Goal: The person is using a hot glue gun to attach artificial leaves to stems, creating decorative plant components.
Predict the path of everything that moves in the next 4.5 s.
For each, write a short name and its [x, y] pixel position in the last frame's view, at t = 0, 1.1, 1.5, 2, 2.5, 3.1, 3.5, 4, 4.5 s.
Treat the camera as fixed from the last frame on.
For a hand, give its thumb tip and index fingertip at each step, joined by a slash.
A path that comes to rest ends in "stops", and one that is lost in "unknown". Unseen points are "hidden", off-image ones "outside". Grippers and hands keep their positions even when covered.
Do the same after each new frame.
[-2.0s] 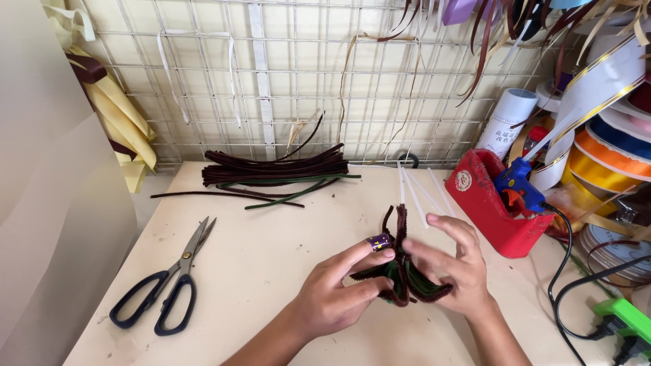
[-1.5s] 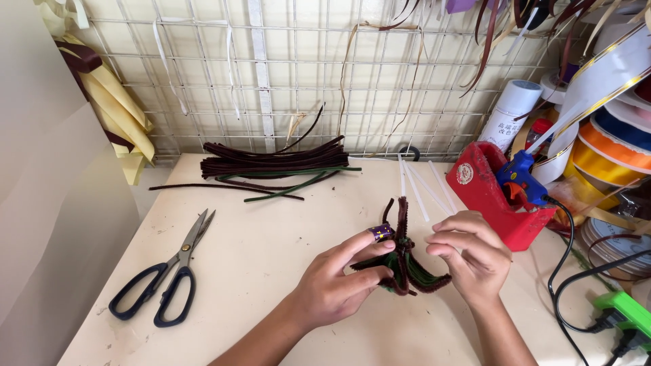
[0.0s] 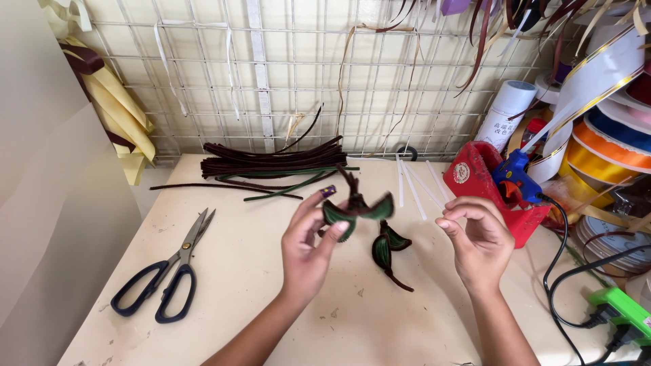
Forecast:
green three-leaf pipe-cleaner cluster: [356, 211] [331, 199] [337, 204] [370, 224] [366, 231] [382, 240] [384, 242] [382, 241] [374, 234]
left hand: [344, 225]/[343, 218] [319, 203]/[315, 193] [324, 207]/[321, 198] [353, 238]/[359, 225] [356, 229]/[355, 222] [360, 249]/[371, 245] [359, 251]/[373, 250] [360, 252]/[371, 250] [362, 238]/[365, 227]
right hand: [440, 218]/[447, 217] [396, 236]/[428, 234] [415, 213]/[404, 208] [414, 220]/[404, 205] [391, 236]/[382, 233] [401, 245]/[397, 235] [402, 244]/[396, 239] [405, 243]/[394, 240] [391, 233]/[386, 226]

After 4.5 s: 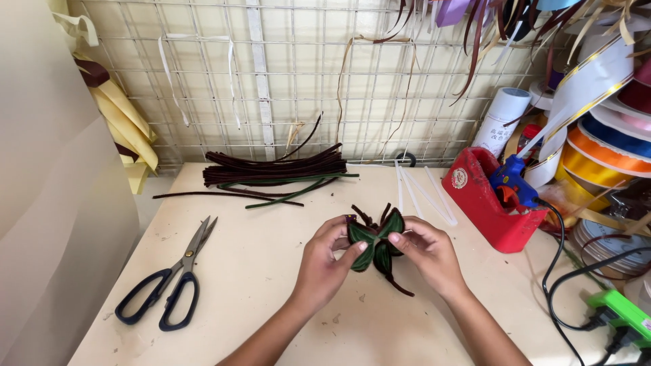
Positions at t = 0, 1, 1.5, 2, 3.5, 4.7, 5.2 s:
green three-leaf pipe-cleaner cluster: [374, 238] [361, 233] [368, 241] [368, 241] [370, 243] [379, 245] [376, 238]
left hand: [363, 243]/[365, 232] [353, 233]/[350, 224] [362, 243]/[359, 235] [359, 244]/[357, 236] [358, 247]/[356, 239] [353, 251]/[366, 248] [358, 249]/[364, 230]
right hand: [391, 237]/[386, 230] [382, 238]/[386, 211] [382, 234]/[383, 220] [421, 206]/[416, 206] [427, 207]/[442, 212] [403, 244]/[390, 241] [396, 243]/[386, 233]

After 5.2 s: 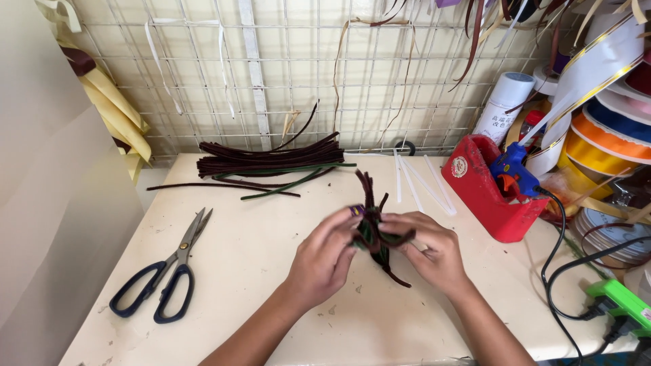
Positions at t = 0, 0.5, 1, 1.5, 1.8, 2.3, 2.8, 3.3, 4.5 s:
green three-leaf pipe-cleaner cluster: [372, 232] [365, 228] [355, 222] [343, 213] [332, 205] [323, 199] [322, 199] [326, 203] [328, 203]
blue hot glue gun: [514, 169] [514, 169] [514, 169] [514, 161] [538, 127] [413, 187] [411, 204] [410, 216] [407, 216]
left hand: [354, 243]/[360, 224] [352, 231]/[351, 226] [348, 225]/[343, 210] [333, 212]/[335, 213] [319, 204]/[323, 203] [306, 199]/[313, 201] [309, 198]/[313, 201] [314, 200]/[318, 204] [315, 199]/[320, 205]
right hand: [393, 237]/[382, 226] [390, 225]/[382, 224] [401, 205]/[399, 195] [512, 173]/[533, 179] [522, 159]/[550, 152] [409, 225]/[395, 196] [398, 219]/[389, 230] [405, 226]/[388, 223] [399, 225]/[399, 227]

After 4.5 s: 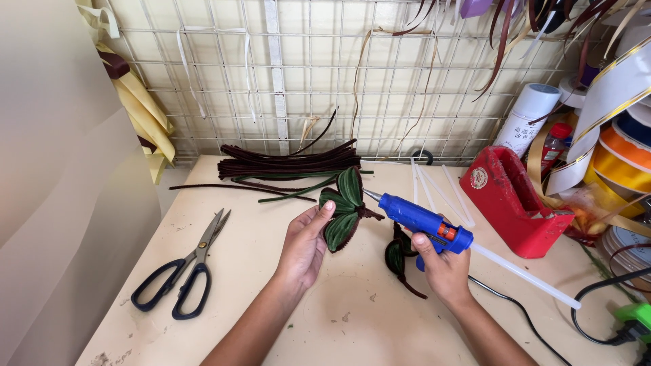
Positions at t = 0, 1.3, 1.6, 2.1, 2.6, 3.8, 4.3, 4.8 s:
green three-leaf pipe-cleaner cluster: [345, 208] [333, 201] [334, 202] [342, 216] [345, 219] [343, 214] stops
blue hot glue gun: [424, 225] [414, 223] [416, 221] [423, 211] [582, 189] [455, 210] [442, 213] [443, 213]
left hand: [332, 203]/[336, 209] [320, 198]/[323, 201] [320, 199]/[323, 201] [328, 207]/[333, 208] stops
right hand: [416, 234]/[414, 236] [409, 235]/[408, 244] [412, 227]/[408, 247] [416, 223]/[428, 237] [567, 214]/[564, 206] [472, 224]/[446, 229] [457, 226]/[437, 234] [458, 226]/[438, 233]

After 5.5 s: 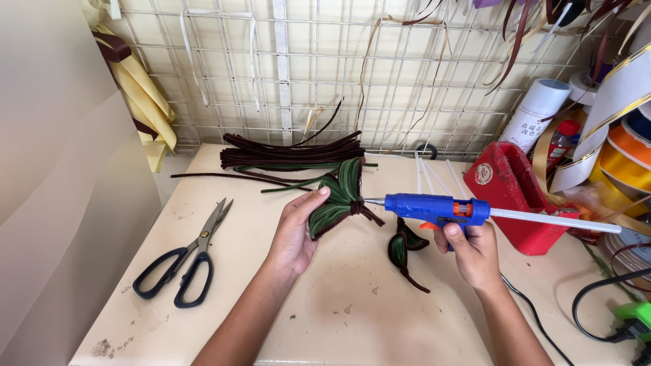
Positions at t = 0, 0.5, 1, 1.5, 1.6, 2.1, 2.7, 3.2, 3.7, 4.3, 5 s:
green three-leaf pipe-cleaner cluster: [341, 200] [339, 200] [343, 201] [344, 202] [343, 201] [347, 205] [348, 204] [350, 207] [348, 205] [341, 201] [354, 198]
blue hot glue gun: [437, 210] [433, 209] [634, 232] [459, 212] [451, 214] [498, 180] [509, 212] [454, 223] [574, 155] [563, 180] [563, 180]
single green pipe-cleaner leaf: [398, 251] [398, 251] [398, 251] [398, 251] [398, 251] [398, 251] [398, 251] [398, 251] [398, 251] [398, 251] [430, 187]
left hand: [330, 190]/[333, 197] [331, 190]/[332, 195] [331, 193]/[329, 198] [331, 190]/[331, 197] [331, 191]/[331, 198] [336, 195]/[338, 201] [334, 195]/[331, 205] [338, 197]/[336, 207] [336, 196]/[334, 207] [329, 191]/[332, 199] [344, 200]/[342, 195]
right hand: [449, 220]/[438, 237] [441, 218]/[442, 236] outside [457, 216]/[453, 241] [448, 220]/[447, 241] [482, 199]/[489, 200] [508, 230]/[504, 240] [459, 241]/[455, 222] [576, 162]/[588, 181] [499, 173]/[525, 189] [428, 201]/[429, 192]

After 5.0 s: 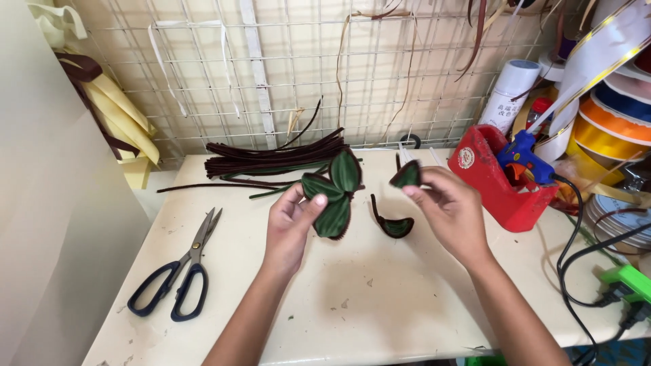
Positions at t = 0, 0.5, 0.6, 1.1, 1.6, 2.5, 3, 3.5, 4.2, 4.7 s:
green three-leaf pipe-cleaner cluster: [336, 193] [373, 218] [375, 218] [368, 211] [364, 214] [352, 220] [353, 225] [355, 231] stops
single green pipe-cleaner leaf: [407, 176] [443, 210] [441, 208] [422, 208] [410, 212] [410, 196] [396, 196] [390, 197] [383, 203] [381, 203]
left hand: [326, 196]/[323, 191] [352, 234]/[349, 233] [352, 232]/[348, 232] [344, 227]/[348, 218] [369, 236]/[360, 214] [338, 207]/[340, 203] [343, 210]/[345, 207] [345, 213]/[348, 210] [343, 210]/[346, 208] [342, 210]/[345, 205]
right hand: [407, 189]/[407, 180] [439, 217]/[445, 211] [438, 217]/[443, 209] [422, 221]/[426, 212] [409, 224]/[413, 216] [405, 216]/[416, 201] [401, 213]/[408, 194] [395, 210]/[400, 202] [387, 214]/[391, 206] [385, 214]/[388, 206]

